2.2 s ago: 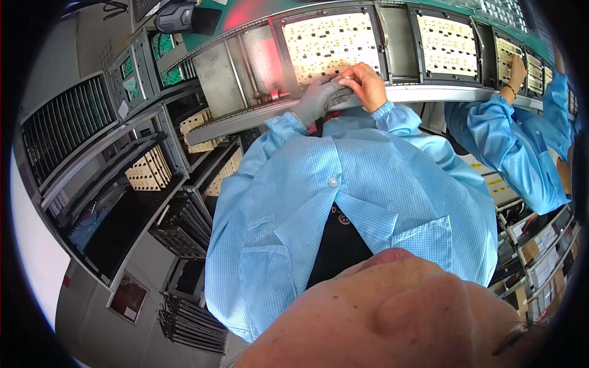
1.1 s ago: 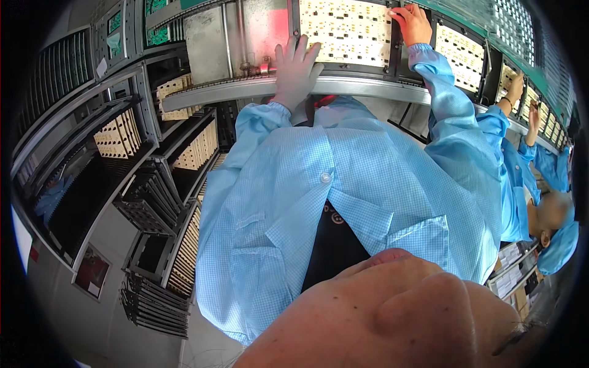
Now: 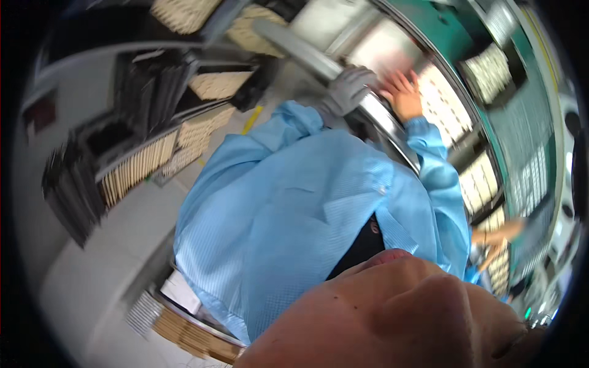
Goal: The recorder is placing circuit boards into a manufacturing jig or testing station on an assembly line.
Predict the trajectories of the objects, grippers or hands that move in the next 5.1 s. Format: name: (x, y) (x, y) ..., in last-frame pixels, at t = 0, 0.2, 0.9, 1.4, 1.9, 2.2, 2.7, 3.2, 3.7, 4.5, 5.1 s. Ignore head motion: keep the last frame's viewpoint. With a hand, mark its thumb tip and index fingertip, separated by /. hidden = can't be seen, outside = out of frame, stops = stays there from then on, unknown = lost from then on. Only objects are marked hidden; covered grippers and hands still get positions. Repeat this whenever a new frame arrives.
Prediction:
cream circuit board panel: (445, 103) (466, 151) stops
black perforated carrier tray: (443, 105) (465, 152) stops
black perforated carrier tray: hidden hidden (143, 100) (206, 89) (366, 47) (373, 48) (387, 59) (404, 71) stops
cream circuit board panel: hidden hidden hidden hidden hidden hidden outside outside (164, 10) (258, 59) (377, 40)
left hand: (370, 92)/(374, 77) (270, 60)/(266, 45) (126, 139)/(131, 132) (171, 117)/(172, 113) (336, 26)/(339, 27) (345, 26)/(346, 27) (195, 19)/(203, 21) (208, 9)/(217, 10) (183, 11)/(191, 14) (275, 86)/(278, 97) (322, 57)/(319, 63)
right hand: (384, 92)/(388, 83) (397, 89)/(406, 94) (188, 79)/(187, 68) (225, 61)/(241, 27) (407, 69)/(429, 73) (414, 75)/(430, 72) (420, 90)/(436, 86) (354, 64)/(356, 49) (351, 81)/(347, 70) (353, 81)/(343, 73) (425, 67)/(406, 50)

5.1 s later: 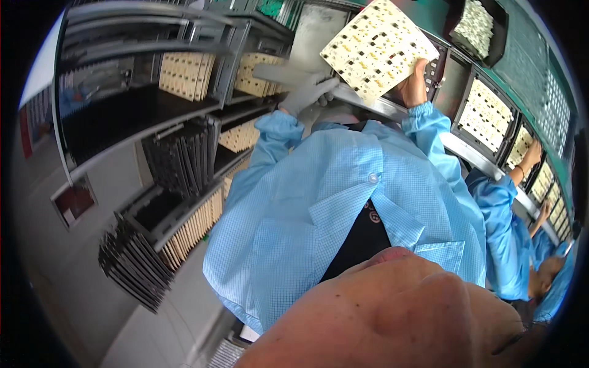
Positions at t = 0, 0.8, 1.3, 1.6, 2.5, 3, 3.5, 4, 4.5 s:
cream circuit board panel: (378, 50) (401, 33) (394, 67) (405, 77) (419, 70) stops
left hand: (337, 81)/(335, 87) (316, 72)/(318, 77) (356, 52)/(369, 59) (375, 82)/(385, 83) (369, 84)/(378, 68) (396, 28)/(387, 22) (367, 83)/(371, 77) (373, 76)/(374, 74) (378, 85)/(381, 79)
right hand: (427, 58)/(404, 46) (447, 17)/(427, 19) (413, 23)/(395, 39) (416, 93)/(424, 66) (432, 86)/(433, 78) (444, 59)/(448, 60) (422, 107)/(431, 112) (454, 33)/(453, 31) (467, 43)/(462, 36)

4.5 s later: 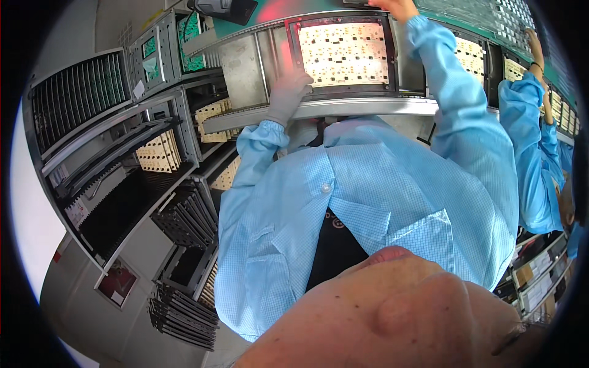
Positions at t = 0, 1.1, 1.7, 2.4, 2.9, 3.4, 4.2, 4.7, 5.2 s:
black perforated carrier tray: (343, 57) (352, 57) (359, 59) (368, 53) (382, 59) stops
cream circuit board panel: (343, 54) (351, 53) (360, 55) (372, 48) (382, 52) stops
black perforated carrier tray: hidden (174, 217) (182, 217) (188, 213) (185, 213) (188, 241) (250, 88) (274, 63) (300, 60)
left hand: (311, 90)/(312, 82) (196, 221)/(199, 227) (196, 220)/(198, 224) (209, 217)/(204, 222) (189, 236)/(196, 244) (217, 263)/(213, 252) (221, 113)/(222, 106) (234, 80)/(236, 77) (276, 73)/(269, 64)
right hand: outside (392, 29)/(393, 25) (398, 30)/(400, 27) (416, 29)/(416, 23) (215, 213)/(207, 212) (185, 216)/(193, 201) (288, 64)/(304, 32) (319, 62)/(316, 39) (344, 68)/(349, 43)

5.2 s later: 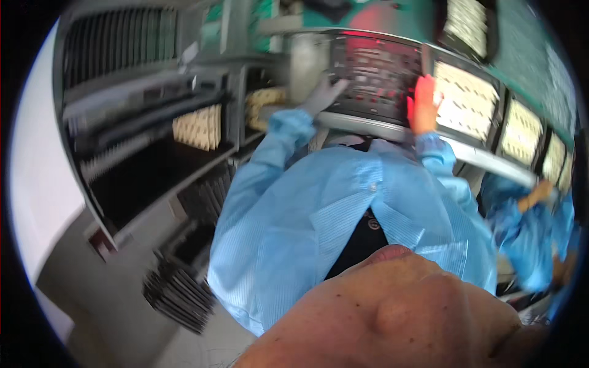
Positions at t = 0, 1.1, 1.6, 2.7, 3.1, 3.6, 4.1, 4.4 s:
black perforated carrier tray: (377, 79) (418, 88) stops
cream circuit board panel: (192, 129) (194, 127) (258, 142) (377, 70) (387, 59) (387, 48) (386, 57) (394, 97)
left hand: (350, 84)/(341, 71) (209, 117)/(212, 112) (296, 158)/(300, 160) (301, 92)/(309, 89) (296, 92)/(304, 88) (311, 77)/(320, 74) (322, 63)/(335, 62) (360, 90)/(372, 86)
right hand: (410, 97)/(423, 78) (345, 117)/(333, 99) (340, 115)/(336, 102) (413, 75)/(397, 70) (420, 66)/(410, 65) (422, 51)/(411, 54) (422, 56)/(413, 58) (418, 73)/(424, 76)

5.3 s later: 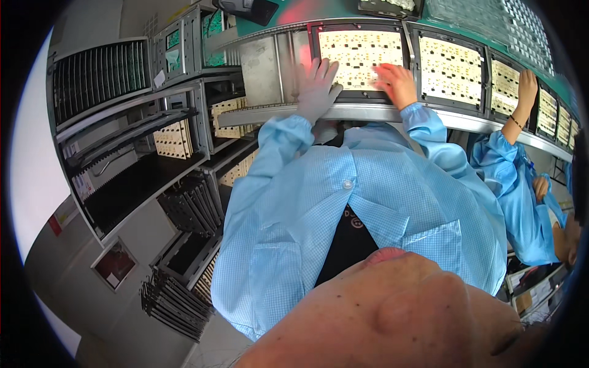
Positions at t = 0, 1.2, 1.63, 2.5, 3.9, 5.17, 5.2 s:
black perforated carrier tray: (361, 63) (361, 63) (361, 63) (375, 63) (387, 66) hidden hidden
cream circuit board panel: (361, 61) (369, 61) (369, 61) (375, 60) (387, 63) hidden hidden
black perforated carrier tray: hidden hidden hidden hidden (189, 196) (182, 216) (183, 214)
left hand: (343, 87)/(338, 66) (335, 32)/(325, 28) (336, 103)/(340, 95) (360, 88)/(360, 84) (357, 101)/(353, 81) (199, 225)/(204, 226) (199, 223)/(205, 222)
right hand: (377, 83)/(376, 69) (396, 62)/(410, 64) (404, 91)/(415, 93) (368, 69)/(368, 63) (427, 48)/(426, 47) (244, 152)/(241, 145) (237, 165)/(235, 158)

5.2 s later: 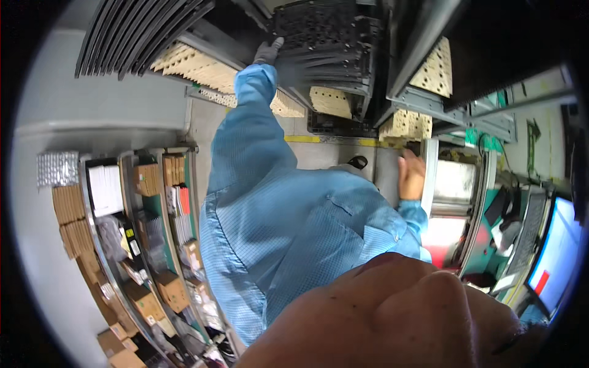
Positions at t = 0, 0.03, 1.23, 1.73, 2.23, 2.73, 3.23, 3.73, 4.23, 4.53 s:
black perforated carrier tray: (315, 29) (317, 30) (328, 134) (444, 230) (450, 236) (450, 236) (447, 243) (451, 248) (452, 257) (452, 257)
cream circuit board panel: hidden hidden hidden (430, 60) (430, 60) (430, 60) (430, 60) (430, 60) (422, 58) (426, 109)
left hand: (282, 40)/(275, 43) (284, 39)/(279, 44) (264, 130)/(274, 119) (441, 186)/(446, 179) (459, 205)/(462, 200) (456, 200)/(460, 196) (452, 210)/(456, 206) (465, 133)/(464, 133) (426, 73)/(428, 81) (424, 137)/(421, 138)
right hand: (405, 166)/(410, 161) (393, 152)/(397, 147) (406, 134)/(387, 116) (451, 245)/(460, 253) (454, 254)/(453, 257) (452, 257)/(453, 261) (449, 263)/(452, 274) (439, 267)/(452, 271) (442, 231)/(454, 225) (428, 232)/(435, 226)

